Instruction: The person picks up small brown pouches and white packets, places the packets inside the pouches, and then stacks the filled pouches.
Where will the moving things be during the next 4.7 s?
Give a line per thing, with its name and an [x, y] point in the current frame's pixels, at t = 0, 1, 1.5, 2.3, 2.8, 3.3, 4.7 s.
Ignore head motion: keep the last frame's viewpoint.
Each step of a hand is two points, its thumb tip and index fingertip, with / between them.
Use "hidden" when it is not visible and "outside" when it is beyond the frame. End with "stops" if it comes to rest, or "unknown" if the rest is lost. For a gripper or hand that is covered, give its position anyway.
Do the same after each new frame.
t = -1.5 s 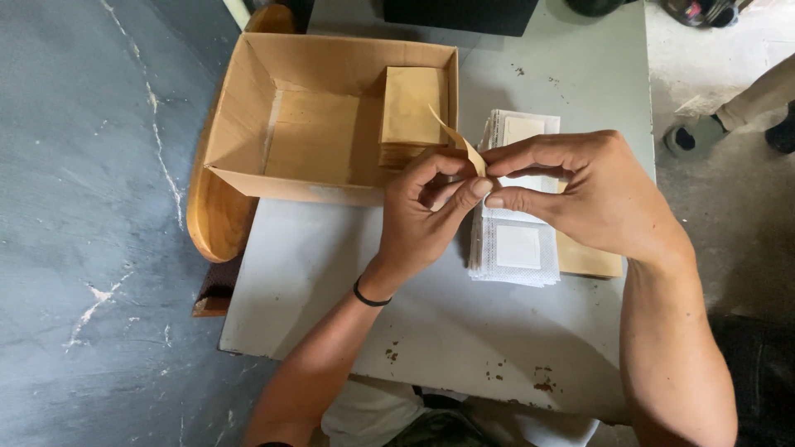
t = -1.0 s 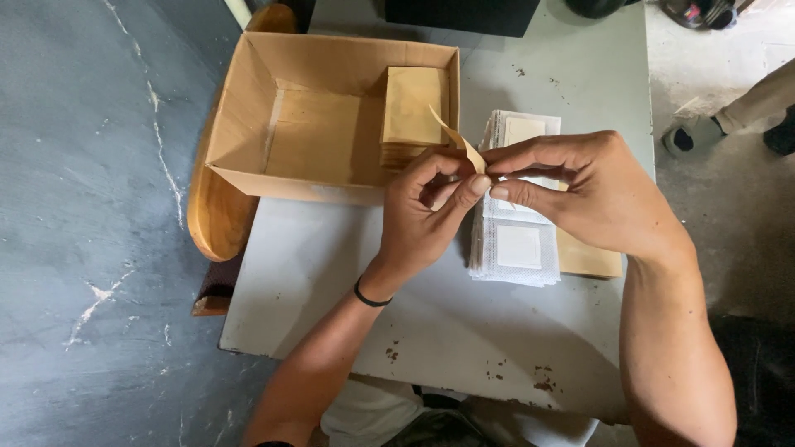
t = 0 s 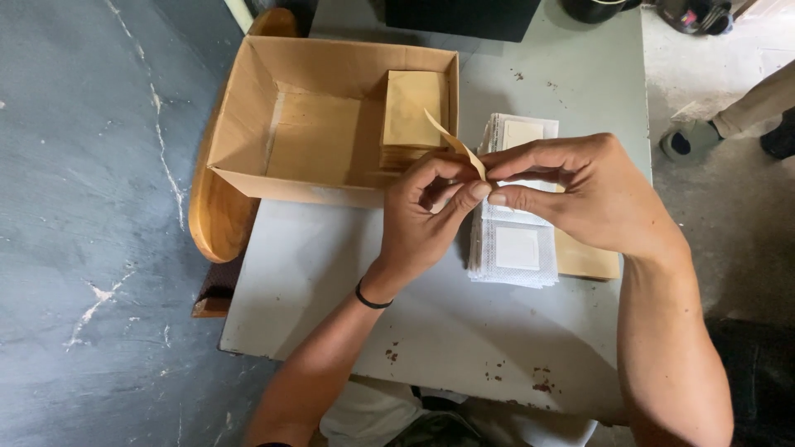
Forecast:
small brown paper pouch: [462, 148] [464, 151] [457, 154] [496, 159] [505, 164] [507, 169] [498, 162]
left hand: [485, 185]/[474, 188] [481, 178]/[465, 198] [459, 174]/[446, 186] [448, 157]/[403, 113] [444, 162]/[449, 176] [438, 163]/[440, 185] [420, 154]/[433, 152]
right hand: [491, 201]/[480, 175] [495, 191]/[487, 175] [486, 176]/[483, 189] [536, 167]/[537, 168] [549, 173]/[555, 166] [554, 178]/[565, 199] [545, 200]/[538, 183]

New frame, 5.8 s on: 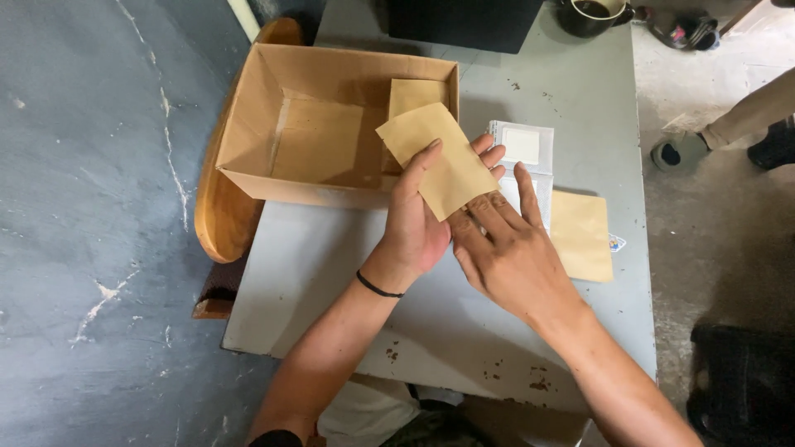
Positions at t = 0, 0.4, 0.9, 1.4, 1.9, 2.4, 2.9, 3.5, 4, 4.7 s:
small brown paper pouch: [439, 159] [441, 152] [448, 125] [428, 134] [420, 129] [404, 116] [403, 113] [412, 120] stops
white square packet: [522, 145] [522, 145] [522, 145] [539, 124] [541, 116] [490, 113] [460, 145] [454, 164] [462, 172] [468, 171]
left hand: [439, 141]/[492, 143] [443, 128]/[484, 130] [446, 94]/[461, 96] [423, 105]/[445, 106] [411, 103]/[441, 100] [393, 94]/[424, 83] [399, 94]/[440, 80] [411, 98]/[457, 93] [415, 101]/[461, 96] [421, 102]/[456, 91]
right hand: [460, 225]/[451, 208] [487, 212]/[473, 201] [552, 145]/[547, 135] [513, 159]/[554, 119] [528, 135]/[549, 130] [492, 151]/[498, 145] [468, 160]/[454, 157] [465, 150]/[466, 169] [471, 146]/[472, 164] [470, 162]/[470, 136]

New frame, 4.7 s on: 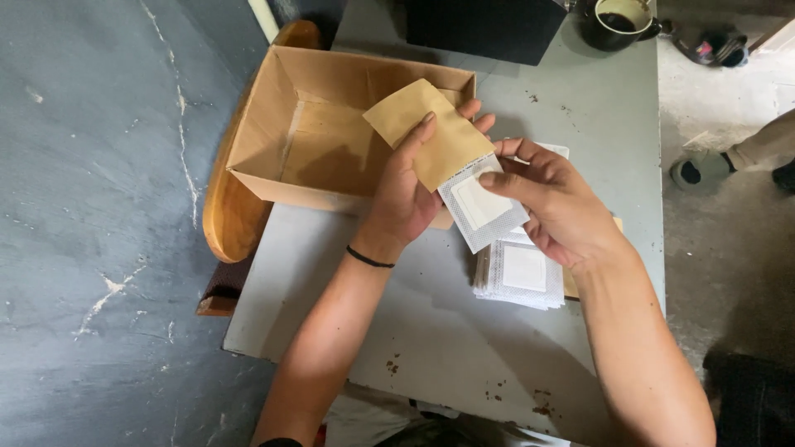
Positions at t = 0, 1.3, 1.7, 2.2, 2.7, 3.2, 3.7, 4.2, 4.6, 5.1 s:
small brown paper pouch: [429, 133] [415, 125] stops
white square packet: [482, 201] [473, 193] [474, 191] [475, 191] [474, 188] [473, 183] [472, 188] [473, 186] stops
left hand: [436, 115]/[473, 105] [391, 104]/[382, 56] [377, 102]/[380, 56] [374, 103]/[383, 56] [367, 105]/[374, 60] [368, 107]/[377, 62] [373, 108]/[383, 62] [372, 108]/[386, 63] [374, 107]/[386, 62] [373, 110]/[379, 62]
right hand: [484, 180]/[486, 153] [474, 177]/[493, 157] [475, 174]/[496, 155] [474, 179]/[500, 157] [475, 170]/[491, 150] [469, 181]/[486, 153] [468, 186]/[477, 160] [473, 192]/[478, 158] [472, 185]/[483, 154] [471, 183]/[478, 154]

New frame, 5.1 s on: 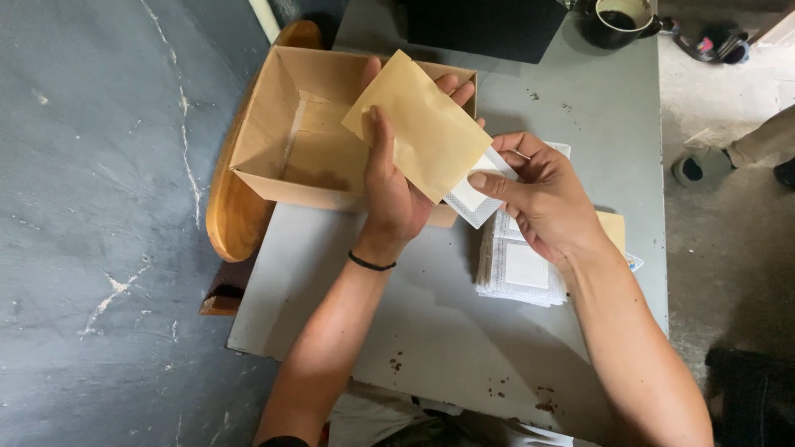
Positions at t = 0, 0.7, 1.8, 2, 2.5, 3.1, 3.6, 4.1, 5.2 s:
small brown paper pouch: [417, 125] [415, 125] [479, 88] [465, 83] [411, 109] [416, 107] [425, 128] [426, 131] [434, 133]
white square packet: [471, 180] [471, 175] [494, 169] [487, 161] [452, 173] [462, 170] [482, 168] stops
left hand: [375, 109]/[381, 61] [365, 112]/[372, 55] [477, 135]/[474, 152] [469, 130]/[460, 149] [393, 105]/[456, 83] [397, 112]/[457, 69] [377, 94]/[412, 75] [379, 101]/[409, 77] [386, 101]/[421, 82]
right hand: [473, 181]/[479, 152] [473, 180]/[481, 152] [515, 139]/[511, 159] [493, 157]/[502, 162] [471, 182]/[471, 183] [479, 173]/[481, 172] [494, 168]/[497, 172] [491, 165]/[489, 169] [488, 160]/[490, 170]

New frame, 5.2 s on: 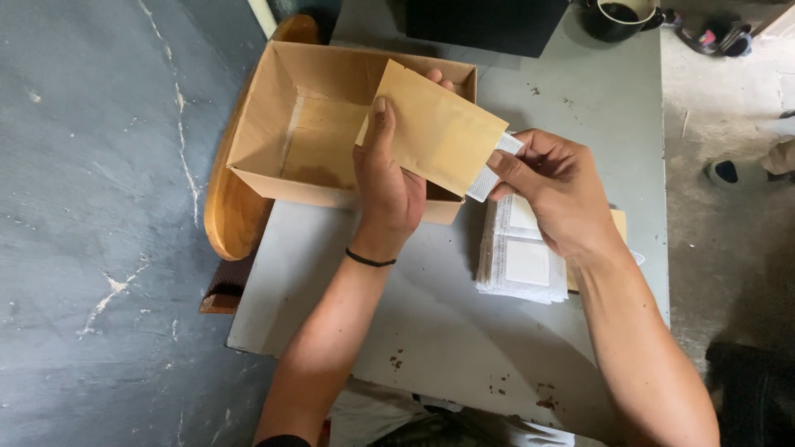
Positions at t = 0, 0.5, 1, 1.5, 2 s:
small brown paper pouch: [432, 129] [427, 125] [428, 126] [422, 126] [417, 124]
left hand: [383, 96]/[419, 76] [374, 99]/[406, 73] [375, 99]/[419, 78] [368, 100]/[397, 74] [358, 101]/[391, 72]
right hand: [488, 156]/[490, 166] [482, 169]/[488, 176] [481, 168]/[483, 163] [474, 176]/[470, 162] [471, 175]/[470, 156]

